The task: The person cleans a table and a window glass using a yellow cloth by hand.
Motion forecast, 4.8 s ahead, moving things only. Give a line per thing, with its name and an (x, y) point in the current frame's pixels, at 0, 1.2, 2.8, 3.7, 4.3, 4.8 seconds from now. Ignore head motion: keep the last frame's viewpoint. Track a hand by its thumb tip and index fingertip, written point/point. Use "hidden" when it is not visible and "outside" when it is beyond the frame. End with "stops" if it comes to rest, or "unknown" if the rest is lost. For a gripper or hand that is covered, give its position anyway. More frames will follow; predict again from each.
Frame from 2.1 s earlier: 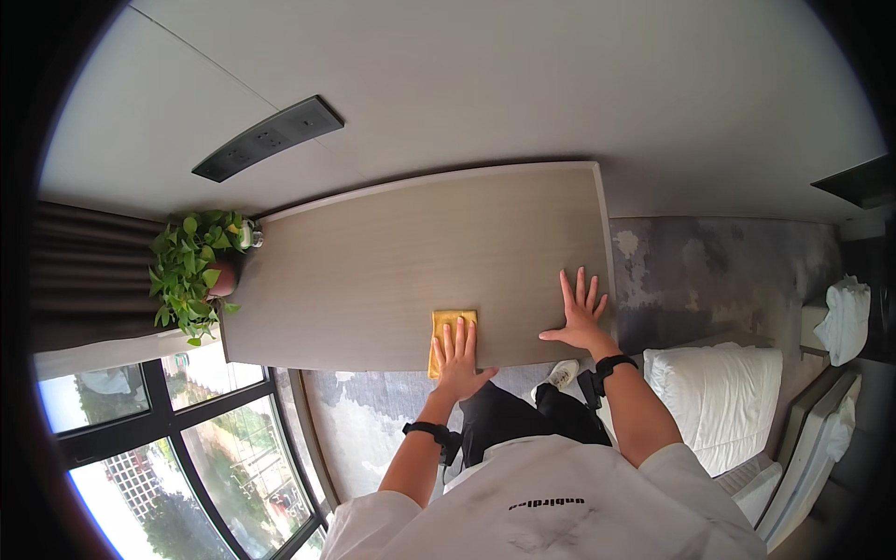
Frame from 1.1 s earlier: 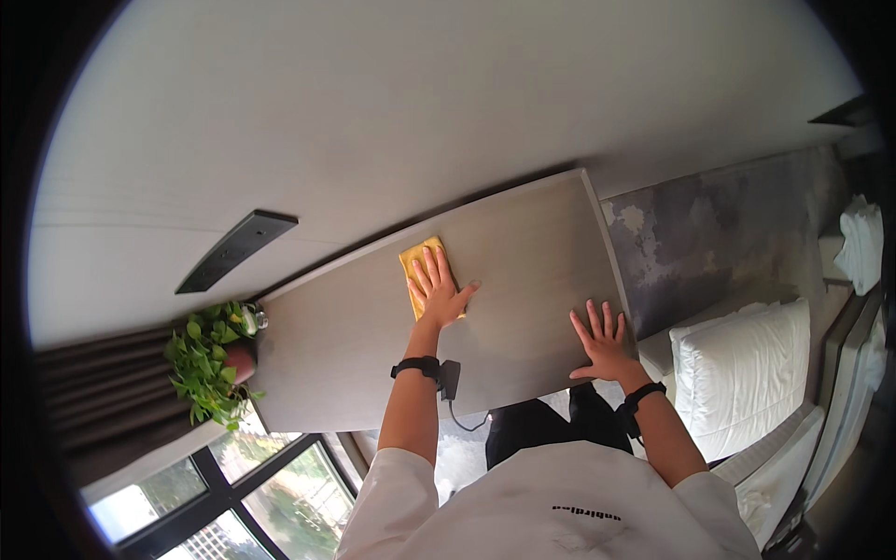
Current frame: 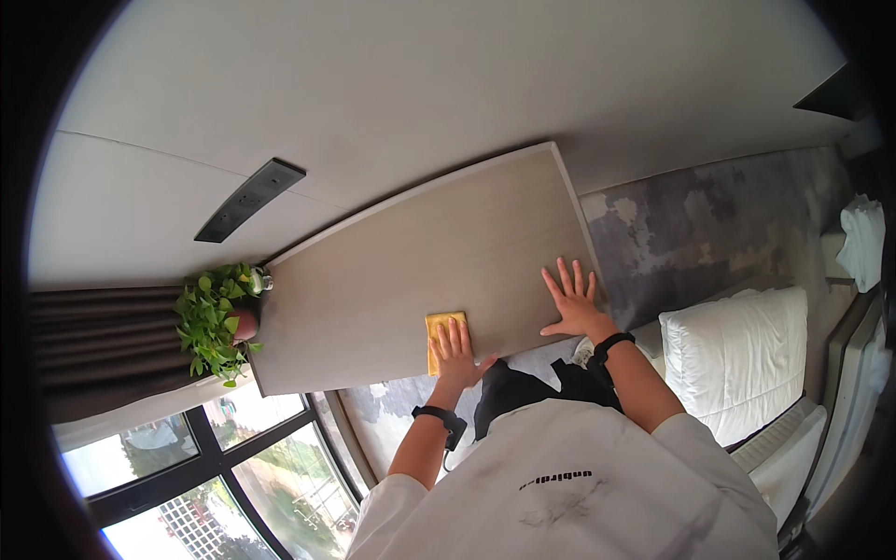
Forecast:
yellow cloth: (447, 339) (443, 260) (455, 212) (492, 312) (482, 217) (498, 272)
left hand: (495, 357)/(459, 322) (477, 293)/(457, 244) (500, 224)/(466, 192) (532, 344)/(508, 301) (525, 233)/(492, 200) (534, 276)/(512, 238)

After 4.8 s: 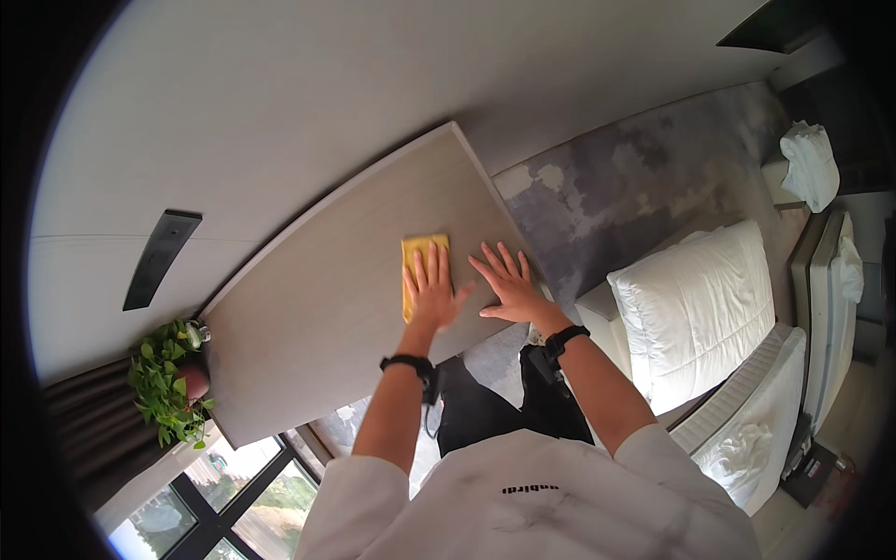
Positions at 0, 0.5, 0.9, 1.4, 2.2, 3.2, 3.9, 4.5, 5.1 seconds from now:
yellow cloth: (426, 273) (459, 316) (467, 294) (461, 279) (413, 184) (472, 291) hidden hidden (490, 270)
left hand: (464, 269)/(432, 233) (506, 333)/(472, 298) (497, 283)/(452, 259) (415, 350)/(358, 316) (430, 344)/(369, 315) (428, 354)/(362, 317) unknown
right hand: (485, 317)/(473, 259) (517, 320)/(506, 279) (497, 315)/(490, 283) (441, 320)/(439, 278) (396, 228)/(395, 174) (458, 327)/(453, 286) unknown

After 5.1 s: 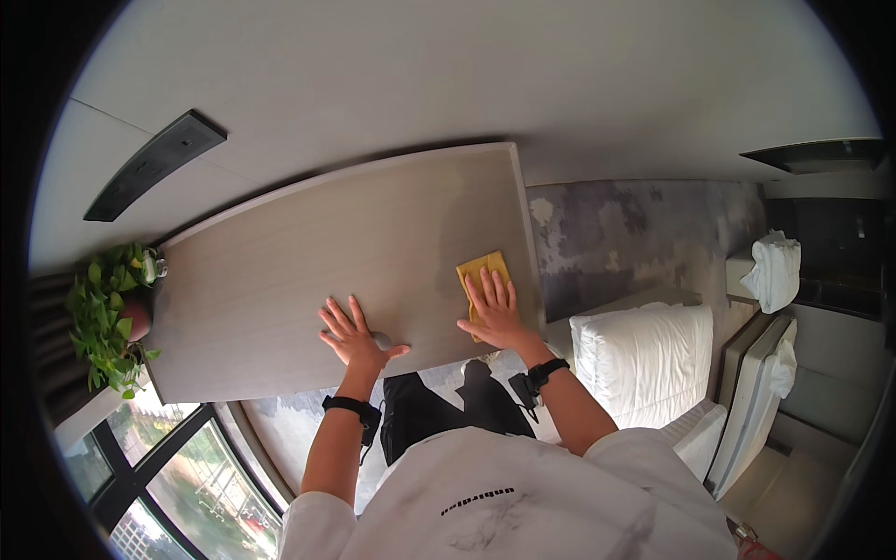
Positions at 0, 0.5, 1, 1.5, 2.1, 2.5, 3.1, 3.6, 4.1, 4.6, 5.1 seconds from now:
yellow cloth: (484, 287) (490, 195) (507, 205) (527, 313) (467, 263) (441, 195) (439, 321) (433, 362) (530, 486) (585, 501) (605, 509)
right hand: (460, 331)/(468, 285) (451, 219)/(474, 176) (464, 217)/(499, 184) (481, 338)/(521, 302) (440, 308)/(449, 249) (409, 238)/(429, 182) (432, 348)/(440, 314) (445, 368)/(455, 362) (543, 484)/(551, 478) (579, 512)/(570, 510) (586, 521)/(580, 517)

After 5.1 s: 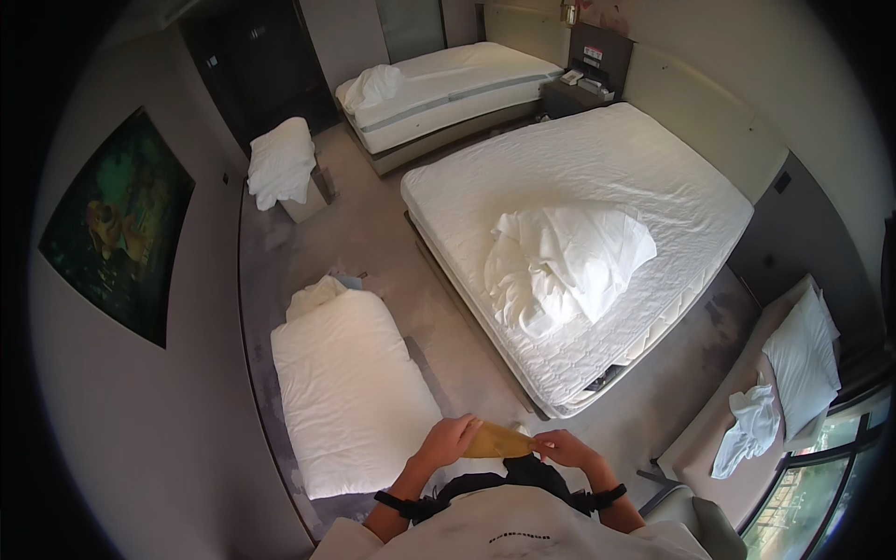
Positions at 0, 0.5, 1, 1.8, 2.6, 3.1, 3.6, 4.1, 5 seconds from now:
yellow cloth: (497, 441) (478, 350) (374, 286) (350, 284) (332, 257) (315, 232) (309, 204) (333, 158) (430, 94)
left hand: (480, 426)/(475, 426) (447, 340)/(442, 344) (399, 286)/(396, 285) (343, 280)/(343, 288) (322, 250)/(322, 260) (312, 229)/(311, 236) (310, 198)/(311, 206) (332, 153)/(331, 159) (429, 93)/(431, 94)
right hand: (534, 446)/(533, 449) (517, 339)/(519, 338) (433, 255)/(433, 247) (433, 162)/(430, 150) (403, 168)/(402, 162) (374, 147)/(371, 144) (379, 147)/(378, 146) (398, 117)/(404, 114) (434, 105)/(442, 102)

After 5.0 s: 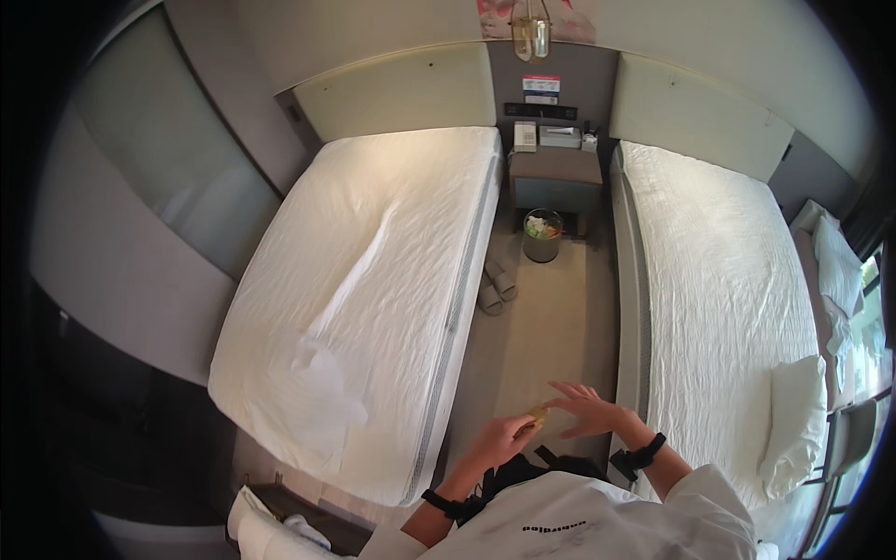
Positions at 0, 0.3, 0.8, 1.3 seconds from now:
yellow cloth: (533, 421) (554, 391) (569, 307) (594, 270)
left hand: (535, 427)/(530, 418) (544, 374)/(539, 372) (548, 288)/(539, 295) (570, 255)/(565, 263)
right hand: (561, 433)/(552, 407) (566, 398)/(565, 392) (595, 309)/(590, 311) (613, 270)/(611, 273)

